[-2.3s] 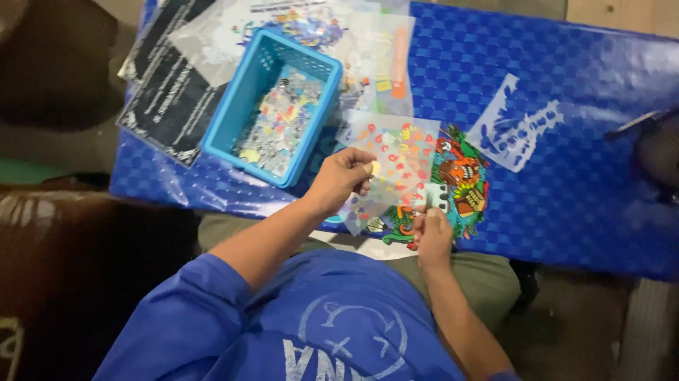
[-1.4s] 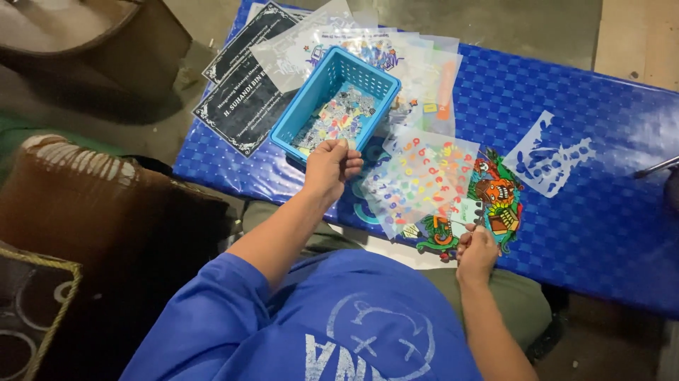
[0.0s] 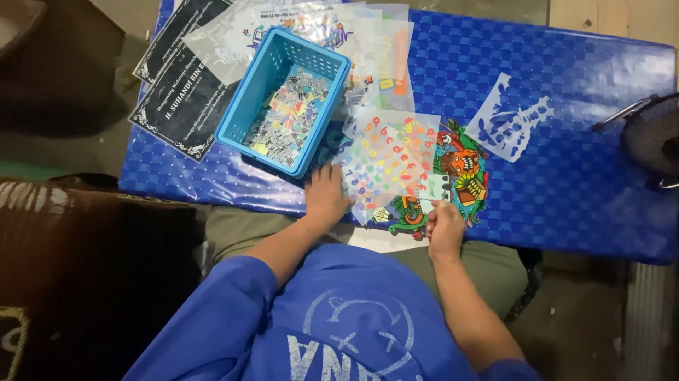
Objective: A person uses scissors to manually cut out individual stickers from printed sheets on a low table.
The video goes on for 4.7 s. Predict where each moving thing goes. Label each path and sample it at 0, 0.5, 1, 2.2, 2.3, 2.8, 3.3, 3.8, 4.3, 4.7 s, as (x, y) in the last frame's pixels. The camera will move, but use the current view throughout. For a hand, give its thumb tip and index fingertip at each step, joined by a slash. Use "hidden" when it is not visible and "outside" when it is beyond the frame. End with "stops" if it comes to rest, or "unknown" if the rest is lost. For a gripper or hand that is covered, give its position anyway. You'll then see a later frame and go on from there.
red-handled scissors: (434, 212) (426, 211) (409, 210) (409, 205) (407, 204) (403, 207) (404, 208) (416, 202) (446, 203) (447, 202)
translucent alphabet sticker sheet: (378, 173) (378, 173) (377, 171) (383, 166) (385, 167) (383, 164) (384, 165) (392, 169) (406, 175) (404, 175)
left hand: (354, 202)/(337, 169) (349, 196)/(338, 167) (342, 189)/(339, 185) (361, 215)/(356, 182) (361, 216)/(357, 181) (362, 223)/(355, 182) (361, 223)/(355, 184) (362, 216)/(355, 181) (347, 200)/(339, 170) (352, 180)/(343, 159)
right hand: (444, 203)/(433, 204) (427, 204)/(425, 207) (402, 212)/(396, 210) (407, 191)/(403, 178) (405, 191)/(400, 180) (395, 200)/(391, 189) (396, 200)/(391, 191) (407, 201)/(404, 192) (431, 201)/(440, 193) (435, 199)/(439, 193)

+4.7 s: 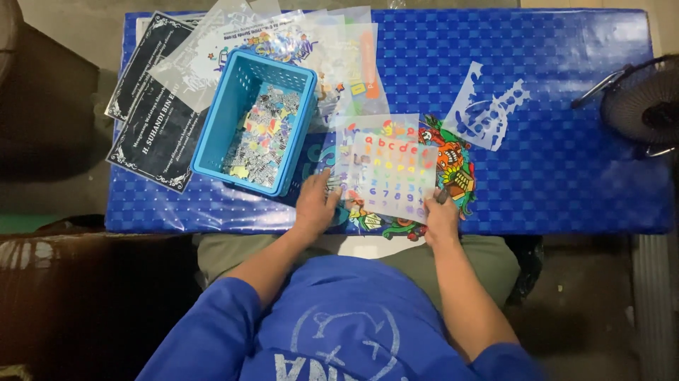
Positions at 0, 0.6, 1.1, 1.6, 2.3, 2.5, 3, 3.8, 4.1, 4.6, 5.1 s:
red-handled scissors: (441, 199) (437, 201) (442, 197) (418, 207) (387, 219) (386, 218) (388, 227) (369, 213) stops
translucent alphabet sticker sheet: (394, 178) (382, 194) (361, 183) (361, 183) (359, 179) (359, 178) (363, 176) (372, 165) stops
left hand: (341, 191)/(330, 170) (346, 179)/(348, 181) (328, 175)/(329, 175) (329, 167)/(333, 163) (325, 168)/(326, 162) (324, 163)/(329, 164) (337, 168)/(340, 164) (346, 172)/(348, 175) (349, 174)/(353, 179) (356, 174)/(356, 178) (353, 180)/(352, 181)
right hand: (429, 198)/(433, 190) (423, 201)/(426, 195) (431, 195)/(435, 185) (403, 200)/(398, 192) (394, 223)/(385, 194) (395, 224)/(385, 194) (384, 201)/(390, 201) (373, 200)/(354, 204) (374, 202)/(358, 208) stops

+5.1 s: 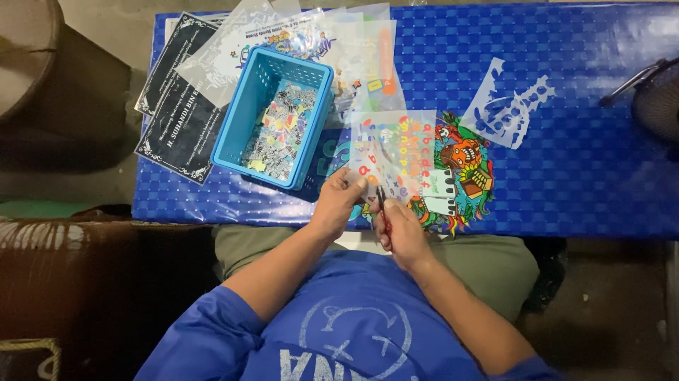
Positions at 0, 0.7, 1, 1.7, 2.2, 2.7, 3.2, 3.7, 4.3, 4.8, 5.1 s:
red-handled scissors: (384, 212) (385, 208) (385, 215) (386, 210) (387, 205) (387, 204) (389, 204) (390, 203) (389, 201) (393, 197) (394, 197)
translucent alphabet sticker sheet: (385, 169) (382, 172) (382, 169) (388, 165) (390, 164) (391, 162) (397, 160) (400, 158) stops
right hand: (390, 200)/(373, 211) (389, 201)/(375, 211) (392, 203)/(372, 214) (393, 202)/(377, 214) (393, 197)/(377, 211) (393, 196)/(377, 212) (394, 198)/(379, 212) (395, 195)/(381, 217) (392, 192)/(384, 223) (398, 193)/(385, 212) (397, 192)/(387, 213)

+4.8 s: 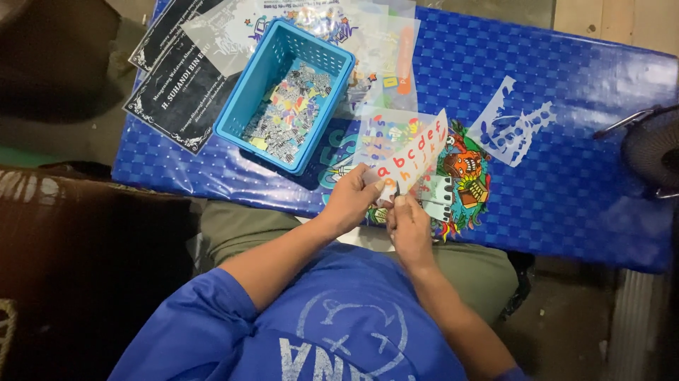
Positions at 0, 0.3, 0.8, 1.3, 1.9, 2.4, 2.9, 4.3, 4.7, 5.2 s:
red-handled scissors: (396, 199) (398, 198) (398, 197) (399, 195) (400, 195) (402, 195) (434, 198) hidden hidden (488, 166)
translucent alphabet sticker sheet: (413, 162) (414, 161) (410, 162) (409, 160) (405, 164) (408, 159) (379, 174) (388, 192) (404, 191) (416, 176)
left hand: (382, 185)/(385, 184) (380, 185)/(381, 183) (382, 185)/(380, 184) (382, 185)/(380, 185) (382, 187)/(381, 186) (388, 187)/(383, 171) (378, 185)/(386, 176) (380, 217)/(402, 208) (387, 220)/(410, 211) (363, 176)/(368, 165)
right hand: (402, 196)/(386, 212) (402, 195)/(388, 214) (403, 196)/(389, 209) (404, 196)/(389, 209) (404, 198)/(389, 207) (407, 196)/(391, 207) (425, 192)/(418, 190) (423, 170)/(398, 178) (442, 160)/(422, 166) (475, 156)/(470, 160)

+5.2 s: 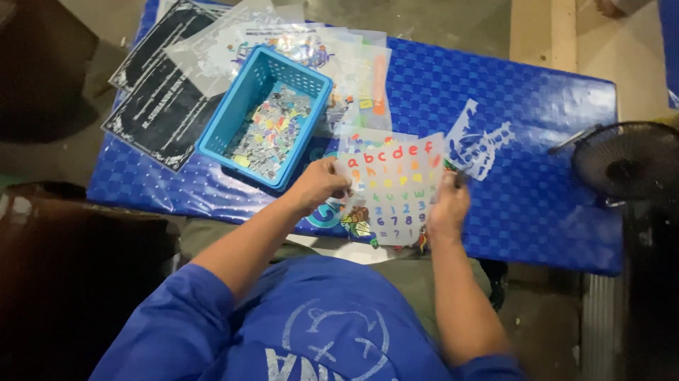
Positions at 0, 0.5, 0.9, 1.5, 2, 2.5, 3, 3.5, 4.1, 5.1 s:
red-handled scissors: (458, 181) (444, 217) (490, 222) (381, 210) (377, 226) (377, 216) (378, 213) stops
translucent alphabet sticker sheet: (395, 190) (392, 200) (375, 197) (402, 206) (403, 202) (409, 203) (411, 200) (415, 195) (418, 202) (417, 207)
left hand: (346, 190)/(351, 180) (353, 185)/(355, 180) (360, 182)/(362, 185) (355, 193)/(351, 180) (360, 195)/(361, 195) (370, 202)/(371, 204) (374, 204)/(377, 203) (374, 202)/(377, 203) (374, 202)/(374, 207) (374, 206)/(372, 212)
right hand: (447, 172)/(442, 176) (434, 212)/(431, 213) (485, 214)/(482, 203) (383, 209)/(372, 232) (381, 212)/(363, 218) (382, 207)/(366, 220) (382, 204)/(369, 230) (386, 205)/(370, 223) (385, 204)/(371, 230) (389, 207)/(374, 225)

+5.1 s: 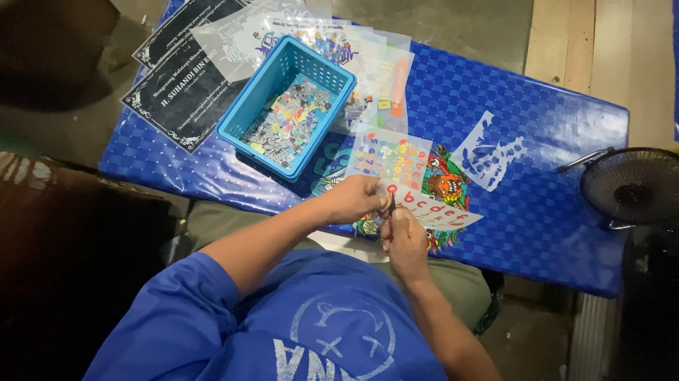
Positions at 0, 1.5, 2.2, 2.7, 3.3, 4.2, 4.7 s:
translucent alphabet sticker sheet: (428, 208) (425, 214) (419, 216) (413, 219) (408, 221) (414, 216) (412, 216)
left hand: (384, 204)/(381, 210) (380, 207)/(377, 210) (378, 206)/(373, 209) (375, 207)/(371, 205) (371, 210)/(370, 211) (384, 195)/(381, 199) (383, 200)/(382, 201)

